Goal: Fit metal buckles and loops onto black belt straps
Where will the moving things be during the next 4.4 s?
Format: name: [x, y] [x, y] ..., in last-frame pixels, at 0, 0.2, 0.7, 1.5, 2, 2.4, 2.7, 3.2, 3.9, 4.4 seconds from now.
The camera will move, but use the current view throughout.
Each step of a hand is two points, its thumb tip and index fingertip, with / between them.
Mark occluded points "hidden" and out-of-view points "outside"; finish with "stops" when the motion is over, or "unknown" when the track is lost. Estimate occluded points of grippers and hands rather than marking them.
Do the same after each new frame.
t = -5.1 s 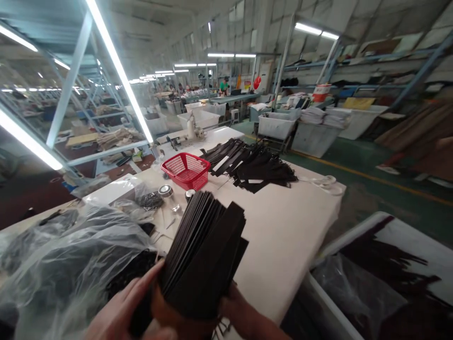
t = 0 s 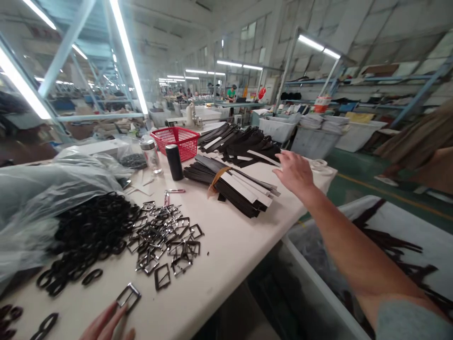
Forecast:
bundle of black and white belt straps: [230, 185] [230, 185] [227, 183] [229, 181] [235, 168] [237, 168] [234, 168] [231, 175] [232, 174] [233, 170]
orange-brown tie band: [217, 178] [217, 178] [218, 178] [220, 175] [227, 164] stops
right hand: [270, 171]/[267, 162] [253, 185]/[255, 176] [242, 196]/[248, 189] [231, 192]/[231, 171] [242, 164]/[240, 158] [243, 163]/[241, 159] [242, 166]/[241, 160] [240, 179]/[241, 162] [238, 178]/[241, 162] [241, 172]/[241, 161]

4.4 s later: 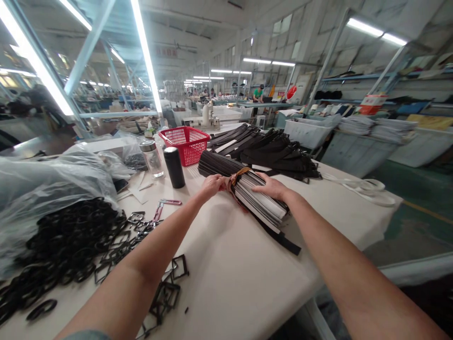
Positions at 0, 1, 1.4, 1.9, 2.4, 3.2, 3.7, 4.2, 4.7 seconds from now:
bundle of black and white belt straps: [242, 183] [247, 182] [247, 184] [246, 184] [245, 183] [245, 185] [248, 190] [245, 197] [245, 197]
orange-brown tie band: [236, 178] [238, 175] [238, 176] [238, 177] [235, 179] [235, 180] [239, 181] stops
left hand: [224, 179]/[224, 186] [239, 190]/[237, 198] [236, 193]/[235, 203] [231, 192]/[225, 194] [217, 175]/[217, 178] [236, 196]/[230, 200] [237, 186]/[236, 198] [223, 180]/[226, 189] [239, 192]/[235, 205]
right hand: [252, 189]/[255, 173] [256, 181]/[255, 173] [255, 182]/[256, 173] [253, 185]/[255, 173] [252, 185]/[255, 172] [253, 185]/[256, 173] [259, 176]/[261, 176] [251, 182]/[259, 185] [251, 185]/[262, 188]

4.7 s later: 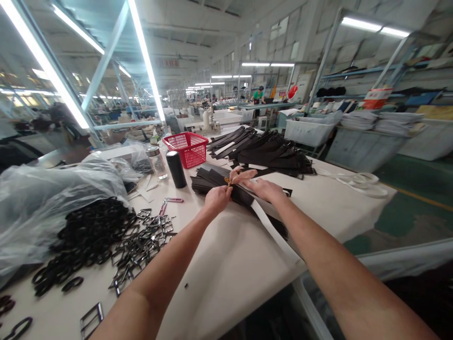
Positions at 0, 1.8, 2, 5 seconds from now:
orange-brown tie band: [231, 180] [210, 180] [183, 216] [183, 216]
left hand: [232, 188]/[228, 198] [206, 187]/[208, 190] [206, 204]/[201, 199] outside/[104, 330]
right hand: [243, 181]/[255, 184] [234, 188]/[251, 186] [235, 188]/[251, 186] outside

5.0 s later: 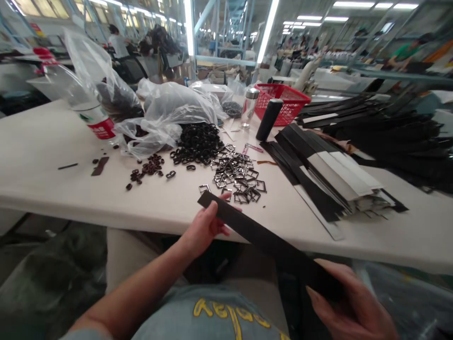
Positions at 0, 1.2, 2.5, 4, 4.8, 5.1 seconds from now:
black belt strap: [273, 246] [225, 264] hidden [245, 258] [236, 249] [238, 250]
black belt loop: [190, 168] [190, 168] [191, 167] [231, 245] [229, 245] [234, 250]
left hand: [218, 202]/[231, 197] [216, 247]/[215, 243] [192, 171]/[195, 169] [236, 232]/[240, 243] [229, 235]/[237, 234] [224, 234]/[221, 223]
right hand: [311, 287]/[315, 267] [222, 265]/[223, 261] unknown

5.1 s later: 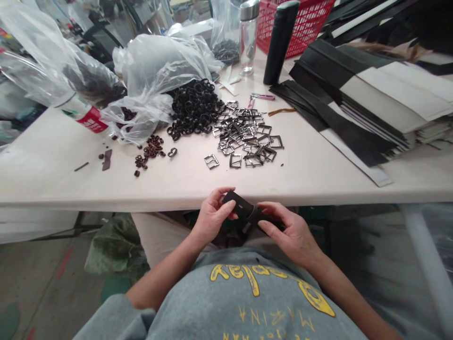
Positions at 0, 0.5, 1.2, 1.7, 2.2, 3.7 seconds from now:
black belt strap: [256, 215] [261, 215] [272, 218] [262, 201] [263, 200] [265, 208]
black belt loop: [253, 215] [256, 217] [275, 217] hidden hidden hidden
rectangular metal buckle: [212, 161] [212, 161] [215, 163] [243, 181] [260, 197] [263, 211]
left hand: [237, 202]/[234, 192] [233, 193]/[236, 188] [210, 160]/[211, 162] [241, 173]/[237, 177] [254, 196]/[248, 198] [261, 203]/[256, 198]
right hand: [259, 222]/[256, 211] [260, 219]/[258, 208] [265, 217]/[265, 214] [263, 205]/[259, 203] [262, 205]/[258, 205] [263, 214]/[261, 225]

